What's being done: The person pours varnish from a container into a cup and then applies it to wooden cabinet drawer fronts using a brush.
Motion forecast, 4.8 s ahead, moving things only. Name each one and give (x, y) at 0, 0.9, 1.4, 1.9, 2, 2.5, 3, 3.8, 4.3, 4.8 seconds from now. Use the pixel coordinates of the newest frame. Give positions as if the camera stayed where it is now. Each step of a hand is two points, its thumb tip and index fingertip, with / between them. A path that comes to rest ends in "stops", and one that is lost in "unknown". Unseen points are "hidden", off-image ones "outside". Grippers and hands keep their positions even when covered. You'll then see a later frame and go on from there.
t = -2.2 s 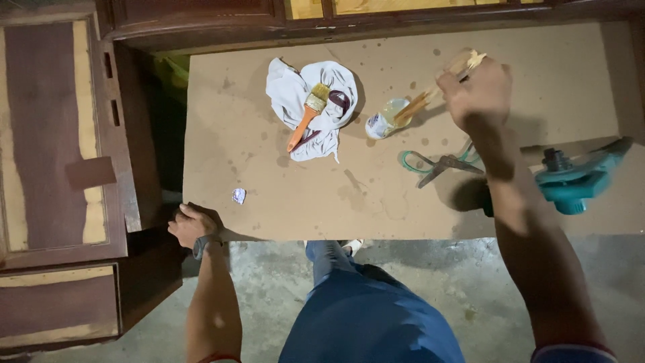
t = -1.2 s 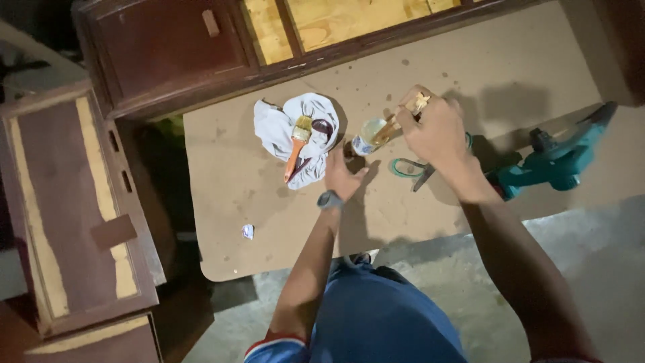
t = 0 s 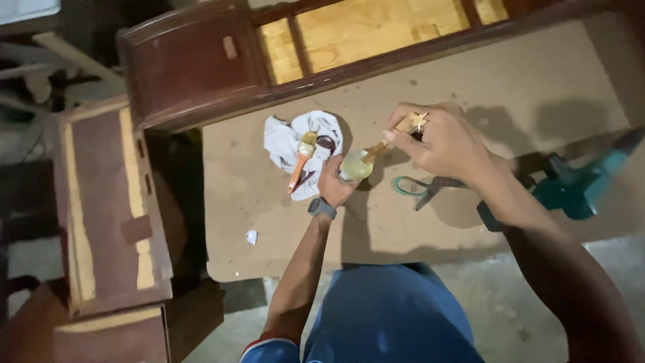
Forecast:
small plastic cup of varnish: (355, 166) (295, 182) (287, 185) (272, 178) (274, 179) (283, 184) (274, 185) (266, 184) (265, 180) (245, 163)
wooden stirring stick: (391, 140) (301, 155) (290, 128) (341, 156) (349, 168) (401, 178) (413, 174) (416, 150) (395, 179) (388, 188)
left hand: (360, 176)/(348, 164) (318, 191)/(298, 170) (306, 193)/(285, 167) (306, 186)/(284, 170) (306, 186)/(284, 170) (315, 192)/(294, 170) (309, 191)/(289, 170) (304, 189)/(278, 160) (307, 187)/(282, 156) (298, 168)/(266, 151)
right hand: (391, 136)/(390, 141) (295, 144)/(302, 158) (277, 96)/(305, 133) (353, 157)/(341, 153) (360, 177)/(346, 166) (430, 202)/(407, 190) (517, 216)/(484, 181) (468, 157)/(478, 159) (455, 195)/(448, 198) (479, 203)/(458, 208)

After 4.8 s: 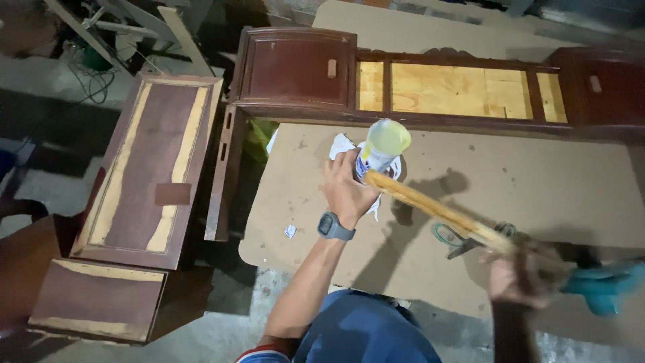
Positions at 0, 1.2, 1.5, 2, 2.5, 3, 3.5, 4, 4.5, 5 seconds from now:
small plastic cup of varnish: (381, 148) (389, 169) (395, 181) (385, 178) (386, 169) (385, 169) (377, 165) (365, 146) (366, 143) (352, 147)
wooden stirring stick: (453, 220) (476, 198) (454, 155) (416, 133) (417, 120) (416, 123) (404, 128) (392, 117) (386, 113) (374, 117)
left hand: (387, 175)/(362, 153) (392, 186)/(375, 165) (401, 201)/(382, 180) (396, 200)/(385, 173) (395, 198)/(388, 161) (393, 197)/(385, 164) (387, 190)/(378, 159) (378, 169)/(367, 143) (380, 164)/(366, 139) (364, 164)/(347, 141)
right hand: (539, 256)/(520, 253) (557, 217)/(553, 220) (449, 140)/(444, 159) (400, 121)/(430, 162) (404, 112)/(432, 149) (400, 119)/(432, 153) (389, 120)/(431, 148) (383, 108)/(405, 136) (373, 111)/(405, 131) (365, 123)/(378, 132)

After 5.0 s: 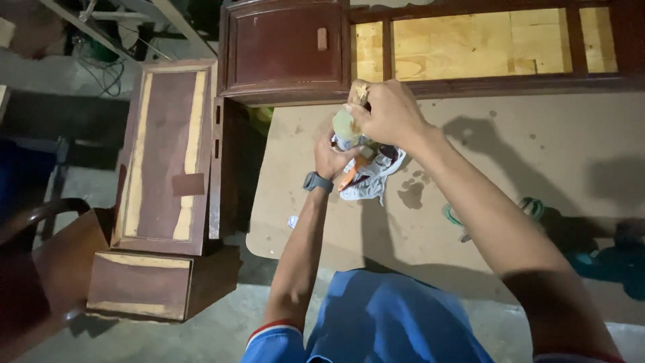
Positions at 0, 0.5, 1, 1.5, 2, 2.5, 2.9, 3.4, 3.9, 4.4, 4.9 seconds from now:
small plastic cup of varnish: (348, 129) (349, 135) (352, 141) (352, 143) (351, 141) (353, 142) (352, 143) (350, 143) (346, 147) (351, 144) (352, 145)
wooden stirring stick: (359, 103) (354, 114) (350, 118) (363, 108) (358, 122) (358, 119) (351, 118) (351, 126) (333, 123) (341, 113) (373, 113)
left hand: (362, 148)/(343, 123) (357, 149)/(345, 130) stops
right hand: (349, 111)/(365, 119) (346, 119)/(353, 120) (345, 121)/(351, 125) (366, 111)/(363, 107) (362, 119)/(358, 117) (358, 117)/(357, 119) (347, 118)/(346, 117) (347, 126)/(347, 126) (328, 122)/(330, 127) (335, 119)/(335, 119) (378, 105)/(377, 106)

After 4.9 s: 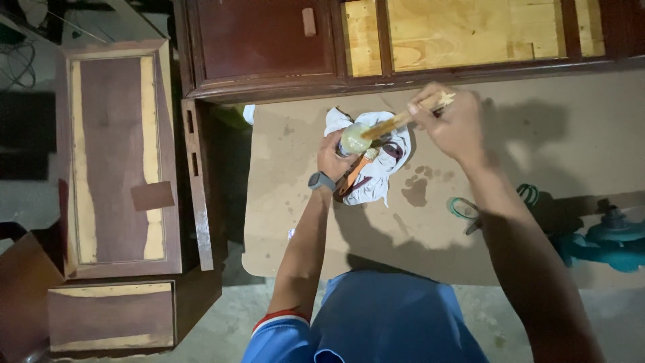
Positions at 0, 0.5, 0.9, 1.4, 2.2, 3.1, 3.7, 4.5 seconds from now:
small plastic cup of varnish: (354, 141) (354, 140) (352, 142) (351, 141) (351, 140) (423, 171) stops
wooden stirring stick: (405, 117) (381, 124) (368, 129) (365, 128) (374, 127) (466, 161) (452, 170) (450, 169)
left hand: (359, 152)/(349, 128) (358, 151)/(348, 127) (359, 153)/(348, 127) (359, 153)/(348, 126) (360, 150)/(350, 129) (424, 184)/(413, 164) (421, 188)/(411, 169) (349, 151)/(336, 129)
right hand: (412, 108)/(410, 108) (385, 125)/(378, 123) (364, 128)/(360, 125) (360, 129)/(358, 125) (366, 125)/(367, 124) (458, 158)/(455, 157) (445, 168)/(444, 166) (448, 169)/(445, 166)

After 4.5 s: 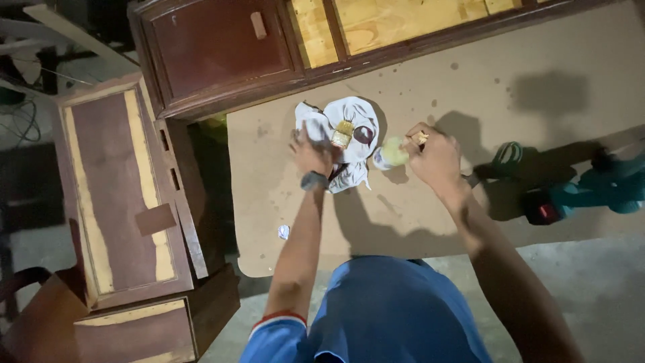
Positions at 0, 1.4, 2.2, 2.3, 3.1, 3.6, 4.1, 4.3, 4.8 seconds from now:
left hand: (326, 145)/(308, 126) (249, 211)/(233, 206) (244, 223)/(234, 219) stops

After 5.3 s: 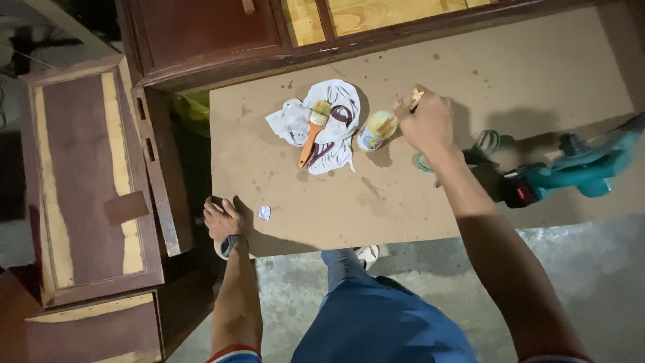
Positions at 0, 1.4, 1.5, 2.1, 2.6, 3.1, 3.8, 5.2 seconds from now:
wooden stirring stick: (400, 112) (419, 102) (409, 102) (397, 87) (391, 112) (389, 111) (394, 112) (439, 102)
left hand: (224, 200)/(208, 198) (222, 201)/(208, 197) (220, 201)/(209, 198) (218, 203)/(208, 199) (363, 168)/(344, 140) (380, 151)/(365, 130) stops
right hand: (399, 100)/(406, 110) (427, 86)/(426, 93) (421, 86)/(420, 93) (397, 70)/(407, 84) (389, 105)/(392, 110) (382, 111)/(387, 115) (396, 107)/(398, 110) (451, 87)/(452, 90)

